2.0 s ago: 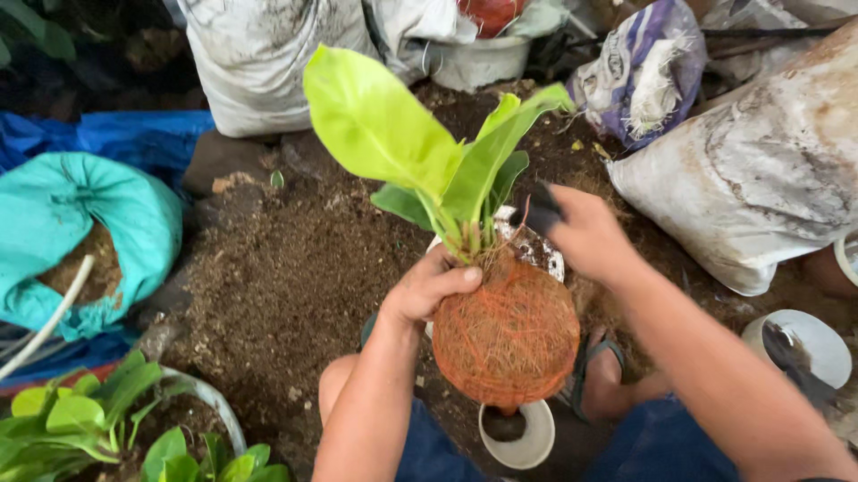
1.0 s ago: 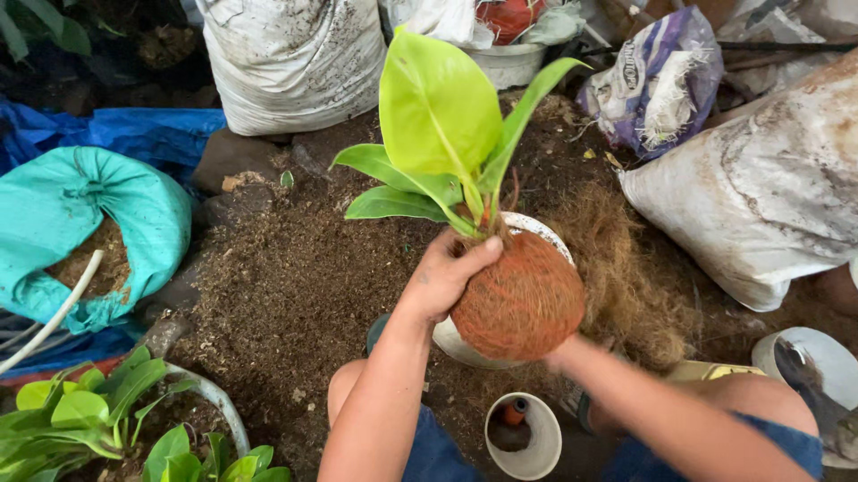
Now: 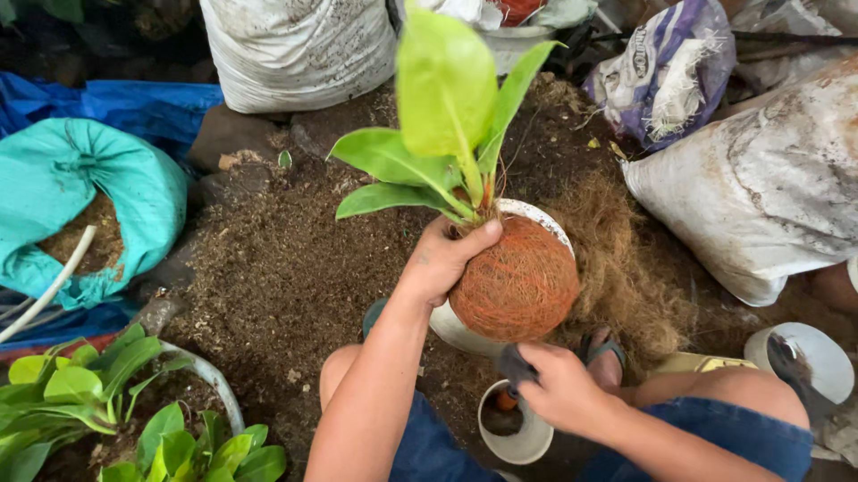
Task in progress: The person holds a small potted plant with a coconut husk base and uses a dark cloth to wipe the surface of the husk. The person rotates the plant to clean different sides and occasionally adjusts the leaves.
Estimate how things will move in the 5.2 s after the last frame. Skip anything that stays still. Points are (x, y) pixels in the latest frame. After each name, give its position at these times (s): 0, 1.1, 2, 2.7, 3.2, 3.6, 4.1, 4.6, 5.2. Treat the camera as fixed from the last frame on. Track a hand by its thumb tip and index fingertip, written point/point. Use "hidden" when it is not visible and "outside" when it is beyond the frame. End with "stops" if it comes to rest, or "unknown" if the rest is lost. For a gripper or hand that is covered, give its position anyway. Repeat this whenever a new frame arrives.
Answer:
green plant with coconut husk ball: (508, 260) (518, 282) (516, 265) (504, 258) (541, 321) (541, 309) (536, 288) (515, 297) (495, 265)
dark cloth: (515, 364) (562, 251) (542, 339) (518, 357) (592, 237) (593, 257) (582, 281) (571, 308) (558, 391)
left hand: (497, 226)/(487, 209) (522, 248)/(508, 219) (513, 235)/(488, 204) (475, 229)/(488, 209) (522, 287)/(531, 249) (531, 275)/(527, 266) (507, 267)/(520, 232) (510, 277)/(514, 232) (478, 244)/(483, 216)
right hand: (520, 374)/(518, 366) (565, 268)/(552, 249) (548, 358)/(542, 337) (526, 365)/(516, 352) (574, 251)/(562, 237) (584, 258)/(578, 252) (551, 270)/(536, 264) (603, 337)/(588, 310) (580, 405)/(568, 386)

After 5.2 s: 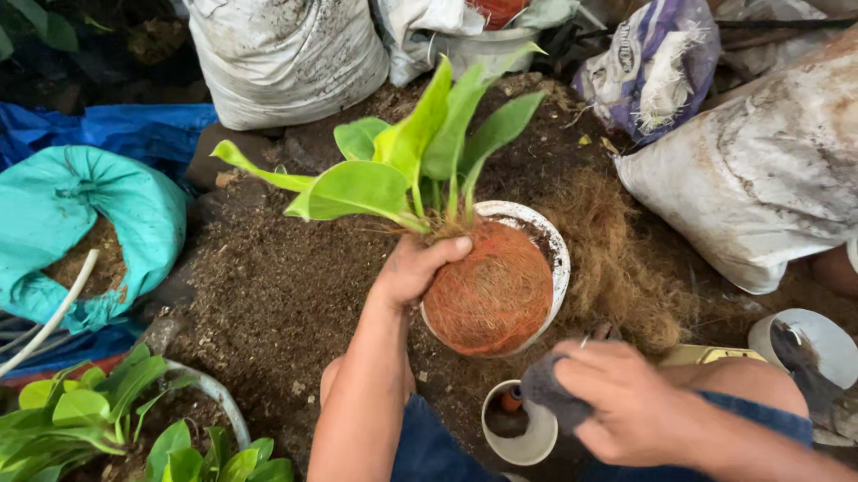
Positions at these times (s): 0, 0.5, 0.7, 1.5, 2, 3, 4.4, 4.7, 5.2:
green plant with coconut husk ball: (484, 268) (493, 274) (493, 274) (497, 271) (502, 277) (489, 269) (506, 266) (506, 287) (500, 271)
dark cloth: (551, 390) (567, 403) (573, 409) (550, 395) (537, 393) (516, 390) hidden (567, 303) (510, 371)
left hand: (466, 247)/(472, 219) (472, 256)/(483, 220) (473, 257)/(483, 222) (486, 247)/(494, 220) (485, 256)/(496, 225) (488, 246)/(479, 207) (500, 245)/(496, 211) (511, 263)/(509, 225) (498, 250)/(490, 217)
right hand: (573, 403)/(560, 385) (522, 326)/(496, 310) (576, 403)/(567, 389) (576, 408)/(562, 388) (510, 296)/(500, 278) (523, 397)/(517, 383) (516, 329)/(500, 315) (575, 316)/(564, 298) (519, 377)/(504, 364)

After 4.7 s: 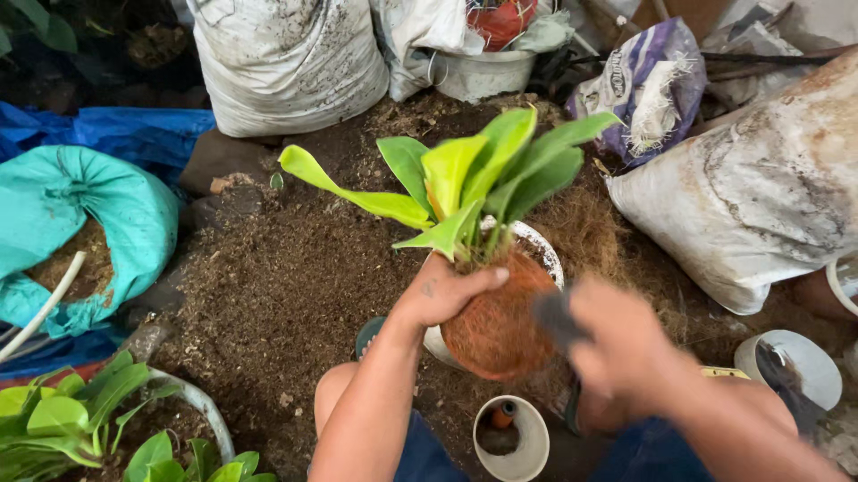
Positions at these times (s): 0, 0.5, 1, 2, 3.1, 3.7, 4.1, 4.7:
green plant with coconut husk ball: (499, 301) (493, 285) (512, 305) (519, 326) (504, 277) (523, 300) (491, 264) (512, 291)
dark cloth: (558, 319) (501, 385) (524, 336) (571, 234) hidden (550, 225) (529, 386) (542, 354)
left hand: (505, 277)/(503, 240) (492, 264)/(484, 232) (511, 281)/(505, 244) (519, 296)/(511, 244) (495, 249)/(491, 232) (520, 271)/(520, 246) (477, 231)/(476, 221) (493, 261)/(502, 233)
right hand: (565, 331)/(555, 313) (509, 391)/(495, 378) (519, 267)/(507, 253) (560, 242)/(548, 228) (509, 358)/(496, 338) (545, 233)/(532, 221) (540, 401)/(527, 385) (526, 255)/(514, 241)

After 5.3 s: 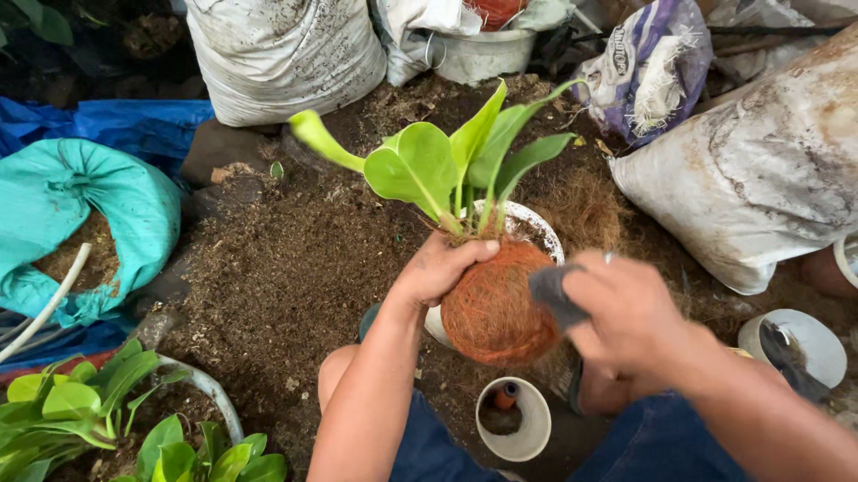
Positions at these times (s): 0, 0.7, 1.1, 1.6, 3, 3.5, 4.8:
green plant with coconut husk ball: (500, 281) (489, 252) (510, 290) (491, 258) (527, 268) (506, 276) (487, 266)
dark cloth: (555, 295) (533, 370) (536, 221) (527, 386) hidden (558, 253) (565, 371)
left hand: (493, 247)/(496, 218) (465, 215)/(468, 200) (493, 246)/(499, 223) (474, 224)/(472, 207) (497, 251)/(509, 223) (501, 242)/(510, 230) (467, 231)/(483, 216)
right hand: (564, 311)/(548, 286) (541, 382)/(537, 371) (531, 232)/(522, 224) (540, 397)/(528, 383) (560, 265)/(535, 265) (574, 276)/(557, 255) (583, 385)/(561, 363)

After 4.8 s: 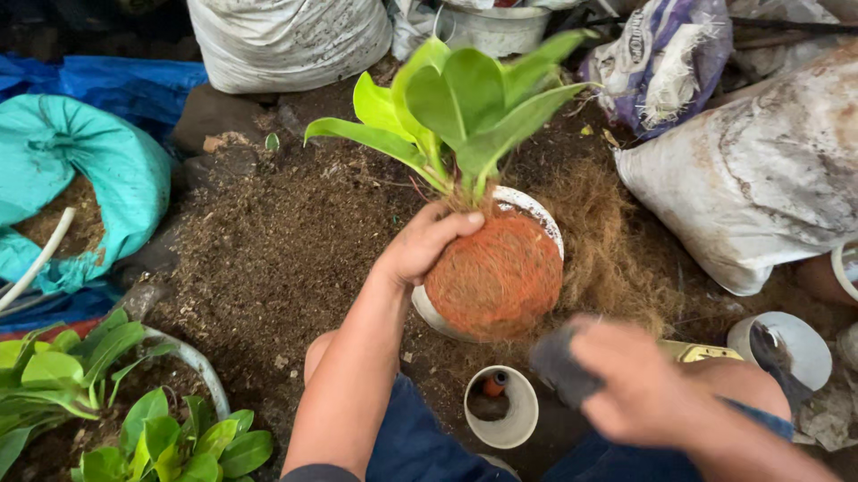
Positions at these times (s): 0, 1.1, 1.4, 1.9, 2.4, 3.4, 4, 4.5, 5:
green plant with coconut husk ball: (491, 256) (495, 255) (501, 261) (496, 250) (499, 258) (509, 271) (498, 246) (517, 276) (508, 259)
dark cloth: (563, 366) (506, 350) (577, 321) (511, 350) (548, 221) (555, 222) (541, 360) (547, 212) (562, 339)
left hand: (473, 218)/(489, 205) (473, 220)/(490, 208) (490, 226)/(503, 212) (477, 215)/(491, 198) (492, 221)/(503, 215) (501, 237)/(509, 227) (482, 205)/(489, 199) (512, 238)/(521, 227) (506, 231)/(509, 217)
right hand: (580, 380)/(560, 357) (505, 331)/(496, 310) (574, 333)/(563, 314) (510, 346)/(505, 330) (531, 229)/(527, 225) (569, 251)/(556, 234) (547, 369)/(542, 353) (537, 226)/(531, 219) (581, 355)/(562, 334)

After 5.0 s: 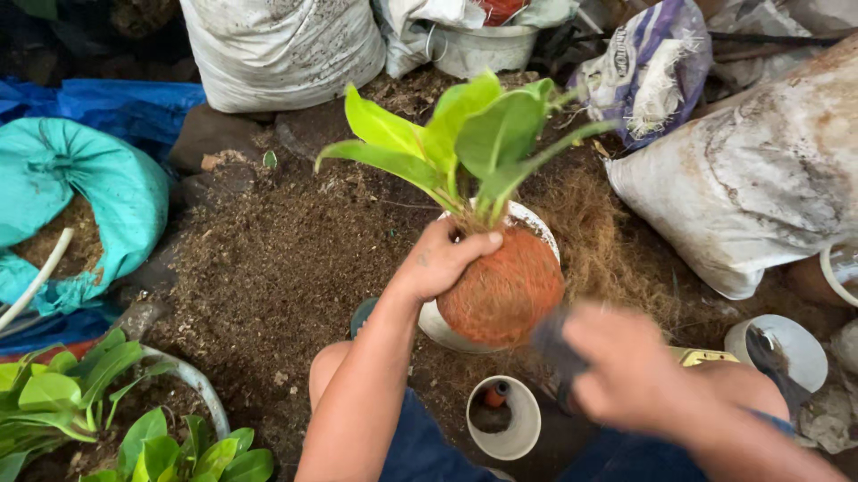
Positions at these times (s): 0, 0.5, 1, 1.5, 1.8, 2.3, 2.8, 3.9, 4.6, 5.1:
green plant with coconut husk ball: (500, 269) (504, 269) (522, 290) (501, 269) (518, 286) (513, 277) (513, 281) (532, 301) (539, 322) (538, 295)
dark cloth: (556, 347) (498, 354) (557, 218) (540, 355) (541, 230) (532, 351) hidden hidden hidden (618, 232)
left hand: (496, 242)/(500, 227) (494, 244)/(497, 226) (519, 268)/(516, 239) (505, 248)/(496, 222) (522, 267)/(512, 239) (519, 257)/(508, 229) (511, 255)/(508, 236) (500, 292)/(491, 232) (517, 293)/(520, 250) (508, 274)/(500, 244)
right hand: (575, 362)/(556, 342) (505, 343)/(492, 332) (542, 231)/(530, 213) (559, 367)/(547, 351) (540, 247)/(525, 229) (554, 374)/(546, 351) (526, 297)/(513, 297) (523, 254)/(510, 249) (570, 269)/(563, 243) (609, 232)/(599, 224)

